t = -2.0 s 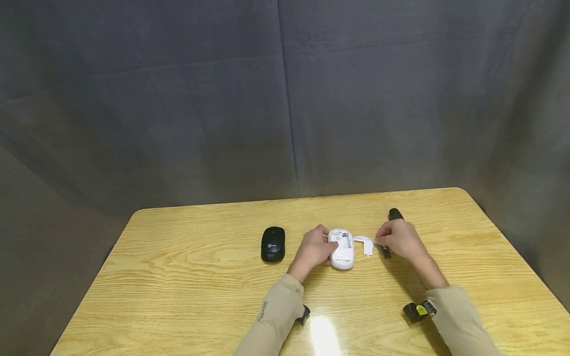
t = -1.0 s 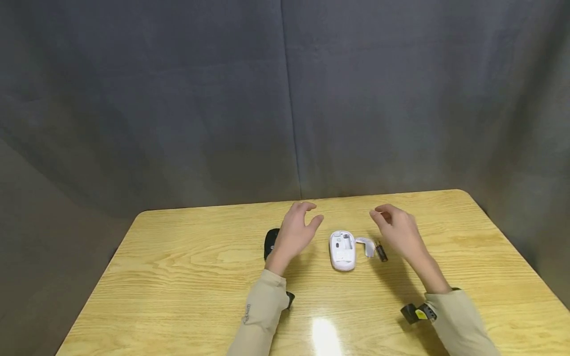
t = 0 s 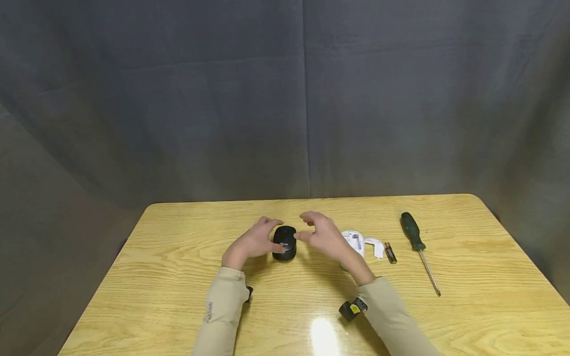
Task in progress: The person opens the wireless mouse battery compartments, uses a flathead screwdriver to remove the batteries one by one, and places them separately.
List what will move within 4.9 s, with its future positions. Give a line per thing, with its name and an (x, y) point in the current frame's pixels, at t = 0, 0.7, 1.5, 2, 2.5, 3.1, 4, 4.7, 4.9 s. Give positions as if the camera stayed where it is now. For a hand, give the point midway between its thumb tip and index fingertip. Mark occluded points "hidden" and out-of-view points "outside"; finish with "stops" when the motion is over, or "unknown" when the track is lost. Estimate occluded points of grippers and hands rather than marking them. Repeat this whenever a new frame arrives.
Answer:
black wireless mouse: (284, 243) (284, 243) (285, 243) (284, 243) (285, 243) (285, 232) (294, 227) (302, 221) (305, 222)
black battery cover: hidden hidden hidden hidden hidden hidden (296, 211) (305, 204) (307, 204)
left hand: (286, 232) (283, 237) (283, 238) (283, 238) (283, 237) (286, 232) (292, 219) (300, 204) (302, 205)
right hand: (299, 221) (288, 238) (290, 238) (290, 240) (290, 241) (291, 231) (300, 214) (308, 206) (309, 206)

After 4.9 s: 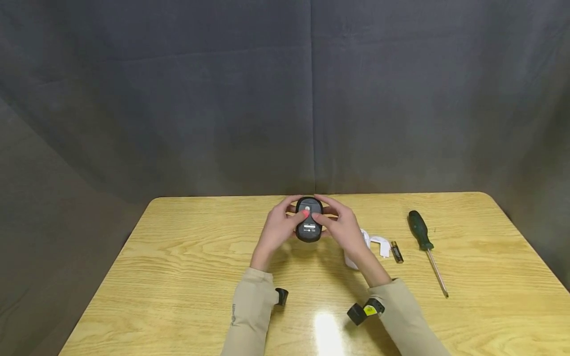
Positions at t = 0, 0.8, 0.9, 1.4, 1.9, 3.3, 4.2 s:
black wireless mouse: (309, 220) (311, 223) (313, 223) (313, 226) (300, 218) (292, 214) (294, 214)
black battery cover: (312, 202) (316, 202) (318, 201) (333, 193) (326, 206) (305, 248) (305, 248)
black and gold battery: hidden hidden hidden (320, 219) (307, 210) (298, 205) (298, 206)
left hand: (306, 202) (307, 207) (308, 208) (310, 209) (298, 202) (289, 198) (290, 199)
right hand: (313, 204) (317, 204) (318, 203) (332, 196) (327, 203) (307, 243) (334, 206)

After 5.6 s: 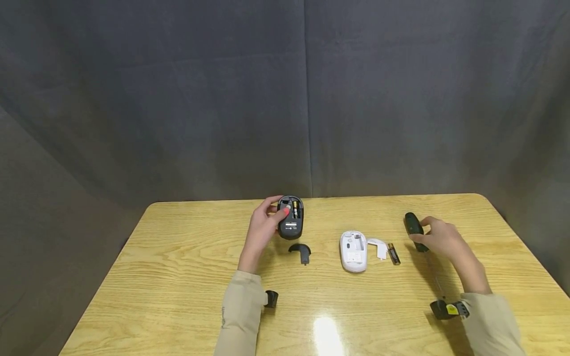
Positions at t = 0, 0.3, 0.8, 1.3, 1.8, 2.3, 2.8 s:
black wireless mouse: (290, 218) (291, 218) (293, 219) (294, 219) (295, 220) (300, 224) (300, 225)
green-handled screwdriver: (419, 242) (419, 241) (421, 239) (424, 224) (425, 202) (411, 187) (391, 179)
black and gold battery: (295, 210) (296, 210) (298, 211) (300, 211) (300, 214) (307, 222) (306, 224)
left hand: (286, 202) (287, 202) (289, 203) (290, 204) (292, 205) (299, 208) (300, 208)
right hand: (412, 227) (413, 237) (414, 240) (416, 224) (413, 203) (403, 190) (382, 182)

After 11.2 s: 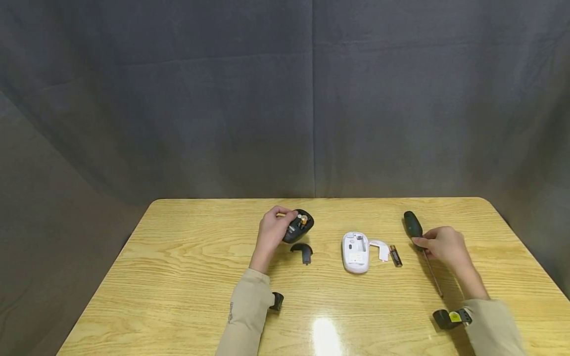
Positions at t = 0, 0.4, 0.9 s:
right hand: (411, 239) (413, 224) (367, 204)

